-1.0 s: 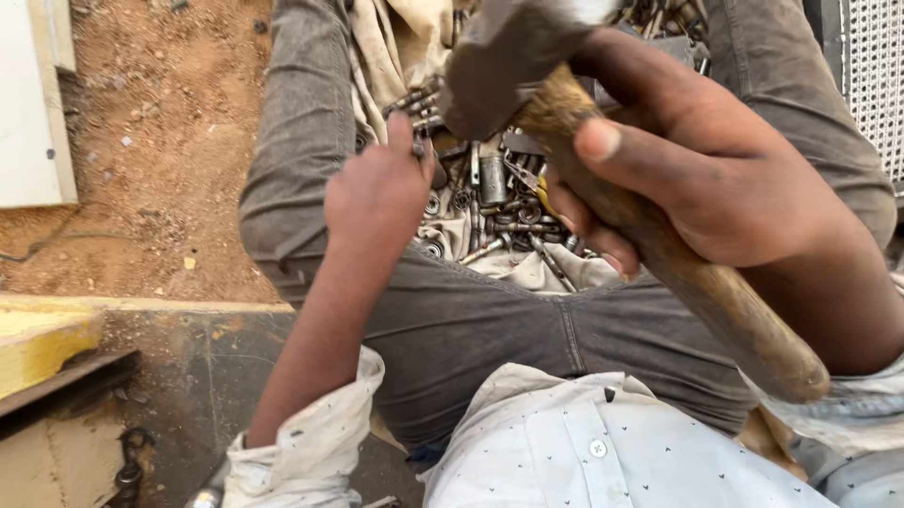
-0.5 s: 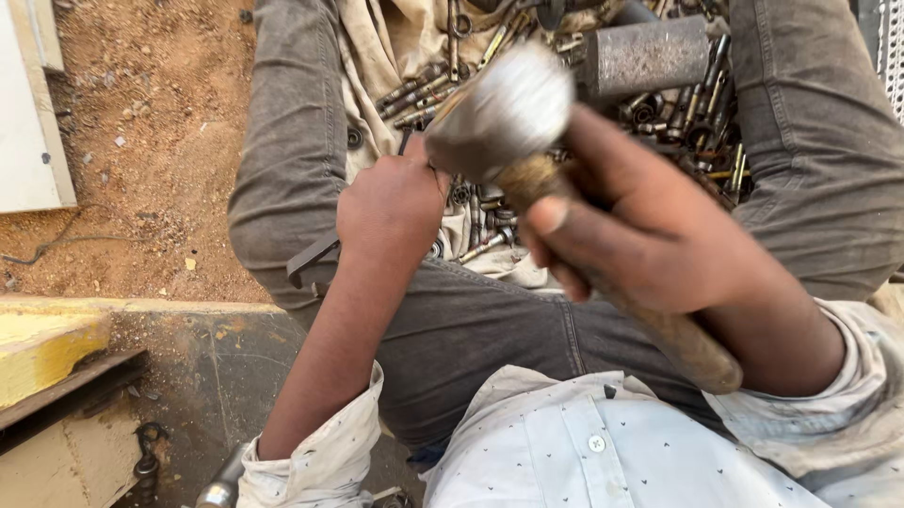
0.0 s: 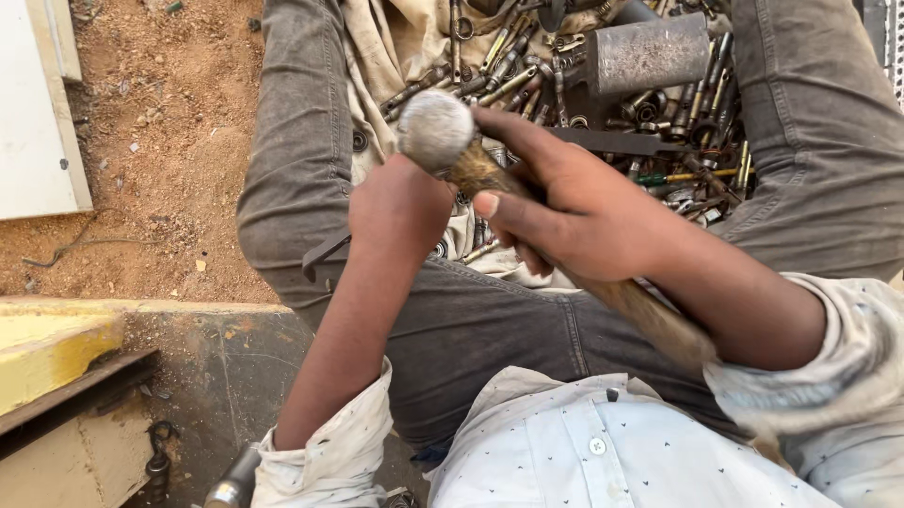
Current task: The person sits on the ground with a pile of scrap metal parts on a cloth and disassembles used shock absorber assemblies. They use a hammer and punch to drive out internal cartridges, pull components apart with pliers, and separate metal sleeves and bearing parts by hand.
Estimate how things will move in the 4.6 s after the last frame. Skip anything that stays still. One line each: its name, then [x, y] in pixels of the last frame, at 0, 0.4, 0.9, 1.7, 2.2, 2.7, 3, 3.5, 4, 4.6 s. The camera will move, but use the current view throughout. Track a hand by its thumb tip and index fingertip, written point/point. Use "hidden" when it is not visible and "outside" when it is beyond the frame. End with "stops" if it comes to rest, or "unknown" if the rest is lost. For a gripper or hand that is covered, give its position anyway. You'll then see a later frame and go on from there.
wooden-handled hammer: [544, 233] [526, 200] [534, 210] [575, 230] [565, 224] [562, 228] [521, 258] [581, 233] stops
dark metal tube: hidden hidden hidden hidden hidden hidden hidden [418, 148] [479, 161] [564, 103]
thin dark steel punch: hidden hidden hidden [440, 137] [438, 137] [432, 131] [406, 124] [361, 112] [343, 88] [396, 119]
flat dark metal strip: [329, 248] [336, 239] [331, 229] [330, 238] [331, 234] [322, 233] [325, 240] [357, 197] [397, 145] [339, 144]
left hand: [453, 178]/[427, 189] [459, 148]/[439, 152] [460, 144]/[431, 155] [453, 138]/[435, 131] [451, 130]/[434, 123] [441, 131]/[423, 132] [440, 133]/[419, 137] [389, 96]/[398, 108] [346, 47]/[408, 64] [420, 107]/[403, 102]
right hand: [478, 207]/[460, 116] [495, 180]/[469, 84] [501, 191]/[475, 98] [550, 183]/[521, 73] [579, 210]/[535, 118] [580, 178]/[546, 87] [474, 185]/[455, 99] [567, 212]/[544, 153] [474, 190]/[474, 155] [551, 136]/[570, 80]

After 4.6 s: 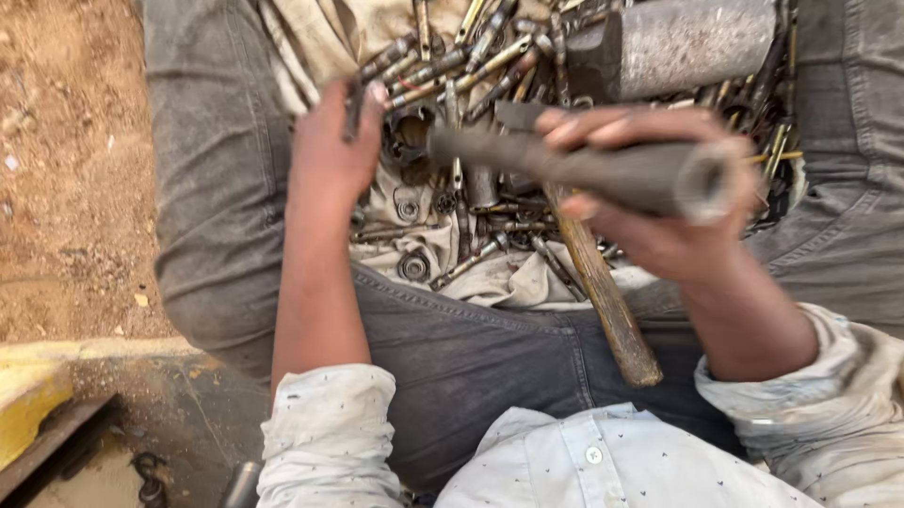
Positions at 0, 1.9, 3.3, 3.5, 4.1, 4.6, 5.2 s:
dark metal tube: [593, 165] hidden [399, 183] [398, 179] [401, 200] [461, 204] [429, 193]
steel shaft with bearing: [472, 262] [472, 262] [472, 262] [472, 262] [472, 262] [458, 283] [525, 190]
left hand: [382, 94]/[359, 83] [549, 295]/[489, 101] [443, 188]/[421, 173] [440, 174]/[418, 168] [441, 201]/[406, 181] [505, 227]/[477, 197] [472, 207]/[453, 184]

